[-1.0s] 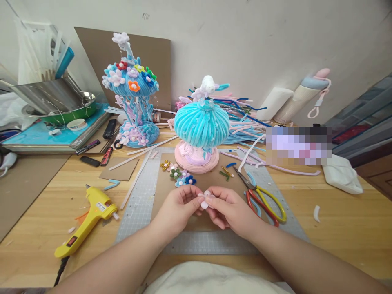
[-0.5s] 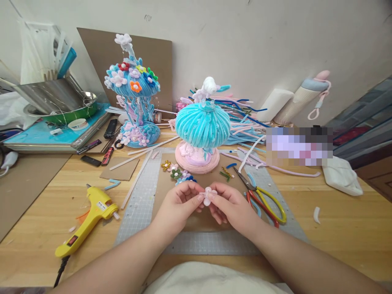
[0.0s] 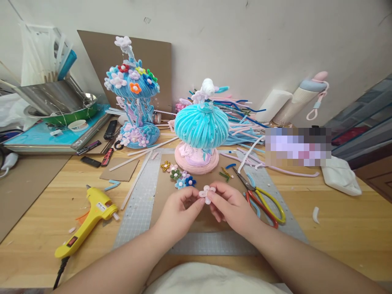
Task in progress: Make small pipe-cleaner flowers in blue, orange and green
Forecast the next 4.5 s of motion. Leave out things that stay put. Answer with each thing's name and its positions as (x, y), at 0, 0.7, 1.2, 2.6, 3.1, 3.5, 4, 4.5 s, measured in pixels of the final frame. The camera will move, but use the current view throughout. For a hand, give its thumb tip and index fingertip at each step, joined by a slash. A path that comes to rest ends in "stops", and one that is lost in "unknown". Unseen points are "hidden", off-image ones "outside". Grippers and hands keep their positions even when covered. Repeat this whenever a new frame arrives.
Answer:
pale pink pipe-cleaner flower: (207, 194) (205, 197) (207, 197) (200, 194) (199, 193) (197, 190) (159, 168) (143, 165)
left hand: (206, 199)/(206, 203) (204, 195)/(202, 196) (207, 196)/(203, 198) (205, 192)/(203, 195) (204, 190)/(201, 195) (199, 188)/(198, 192) (163, 166)/(158, 165) (149, 164)/(144, 163)
right hand: (207, 191)/(208, 201) (202, 198)/(202, 201) (203, 194)/(206, 200) (215, 182)/(215, 195) (218, 189)/(211, 192) (217, 186)/(215, 188) (216, 177)/(223, 190) (208, 199)/(206, 197)

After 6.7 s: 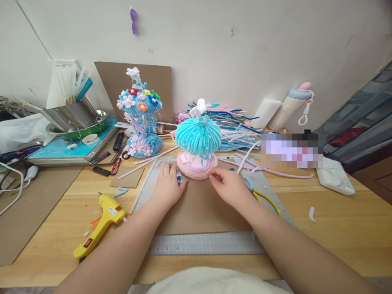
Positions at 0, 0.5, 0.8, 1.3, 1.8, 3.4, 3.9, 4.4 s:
long dark blue pipe cleaner: hidden hidden hidden hidden hidden (243, 123) (294, 102) (234, 202)
left hand: (187, 179)/(180, 167) (187, 179)/(182, 162) (209, 222)/(203, 228) (206, 221)/(202, 226) (185, 198)/(187, 188) (186, 192)/(197, 187) (188, 194)/(198, 190) (206, 203)/(210, 215)
right hand: (213, 177)/(208, 177) (262, 140)/(266, 154) (258, 140)/(250, 136) (236, 155)/(232, 154) (234, 153)/(231, 154) (248, 126)/(249, 124) (259, 105)/(266, 109) (233, 205)/(232, 211)

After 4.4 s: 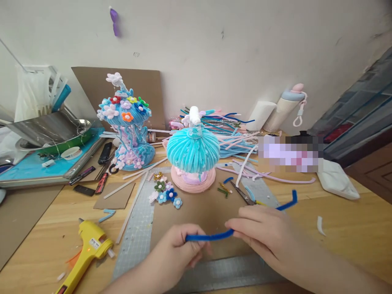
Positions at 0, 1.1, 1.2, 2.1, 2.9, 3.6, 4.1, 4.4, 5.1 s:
long dark blue pipe cleaner: (239, 229) (221, 200) (226, 202) (248, 215) (235, 242) (237, 237) stops
translucent hot glue stick: (132, 206) (132, 206) (132, 206) hidden (209, 229) (210, 233) (210, 231) (211, 232) (209, 235)
left hand: (206, 233)/(212, 246) (193, 222)/(196, 224) (196, 226)/(200, 227) unknown
right hand: (238, 234)/(238, 239) (333, 172)/(330, 152) (286, 206)/(274, 189) (225, 217)/(220, 216) (225, 249)/(235, 264) (217, 251)/(221, 257) (216, 246)/(217, 252) (216, 243)/(218, 250) (215, 250)/(220, 255)

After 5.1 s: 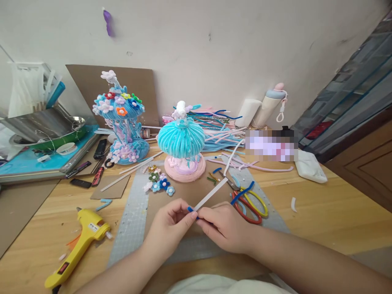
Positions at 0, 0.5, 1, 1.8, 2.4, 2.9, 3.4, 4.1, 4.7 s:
long dark blue pipe cleaner: (219, 211) (213, 211) (216, 221) (205, 215) (204, 208) (197, 230) (186, 204) (187, 208) (189, 218)
translucent hot glue stick: (195, 210) (200, 227) (188, 209) (184, 209) (186, 210) (196, 236) (183, 206) (183, 210) (186, 219)
left hand: (199, 212)/(194, 217) (198, 224)/(189, 231) (190, 209)/(181, 219) (185, 204)/(179, 217) (187, 207)/(178, 221) (193, 229)/(181, 242) (181, 200)/(181, 212) (182, 206)/(179, 219) (186, 214)/(185, 230)
right hand: (200, 223)/(204, 228) (202, 222)/(206, 229) (205, 229)/(202, 234) (199, 224)/(194, 227) (199, 216)/(199, 220) (198, 226)/(199, 227) (201, 213)/(192, 213) (197, 209)/(190, 208) (192, 212)/(186, 211)

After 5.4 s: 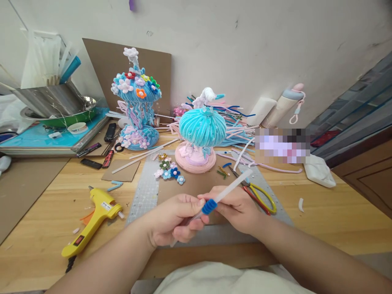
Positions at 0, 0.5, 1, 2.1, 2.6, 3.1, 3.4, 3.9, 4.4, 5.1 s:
long dark blue pipe cleaner: (209, 207) (205, 197) (207, 200) (206, 197) (210, 195) (218, 220) (215, 215) (206, 198) (209, 192) (204, 193)
translucent hot glue stick: (211, 205) (201, 202) (200, 209) (204, 209) (201, 200) (221, 222) (215, 215) (198, 209) (202, 202) (203, 194)
left hand: (208, 201)/(206, 222) (204, 198)/(210, 217) (207, 190)/(201, 204) (211, 196)/(206, 203) (210, 195)/(207, 198) (213, 221)/(221, 228) (210, 218)/(210, 227) (209, 197)/(208, 204) (208, 193)/(209, 201) (205, 198)/(201, 199)
right hand: (212, 205)/(199, 204) (210, 200)/(210, 214) (212, 206)/(210, 209) (214, 205)/(211, 210) (215, 205)/(212, 198) (223, 216)/(225, 219) (220, 208)/(221, 214) (218, 197)/(211, 195) (210, 208)/(205, 208) (213, 194)/(211, 195)

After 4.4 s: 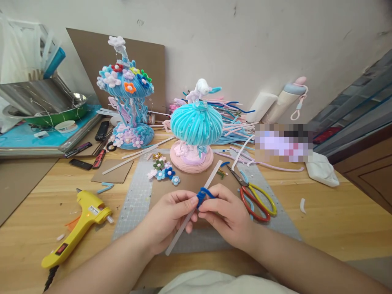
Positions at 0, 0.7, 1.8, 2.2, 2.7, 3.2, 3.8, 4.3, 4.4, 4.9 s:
long dark blue pipe cleaner: (203, 196) (198, 196) (206, 211) (207, 210) (207, 210) (208, 208) (209, 206) (204, 206) (204, 206) (207, 203)
translucent hot glue stick: (195, 207) (197, 198) (211, 211) (212, 210) (210, 210) (209, 208) (209, 206) (204, 207) (204, 206) (206, 204)
left hand: (202, 197)/(203, 206) (198, 202)/(194, 203) (195, 210)/(200, 206) (195, 208)/(200, 210) (197, 209)/(203, 210) (198, 208)/(203, 210) (200, 211)/(204, 198) (198, 211)/(196, 214) (198, 210)/(197, 213) (198, 206)/(200, 210)
right hand: (204, 213)/(199, 213) (208, 198)/(206, 199) (212, 219)/(212, 213) (211, 220)/(211, 212) (210, 217)/(209, 210) (206, 215)/(202, 208) (207, 210)/(203, 207) (204, 210)/(202, 209) (204, 208)/(202, 209) (206, 206)/(204, 207)

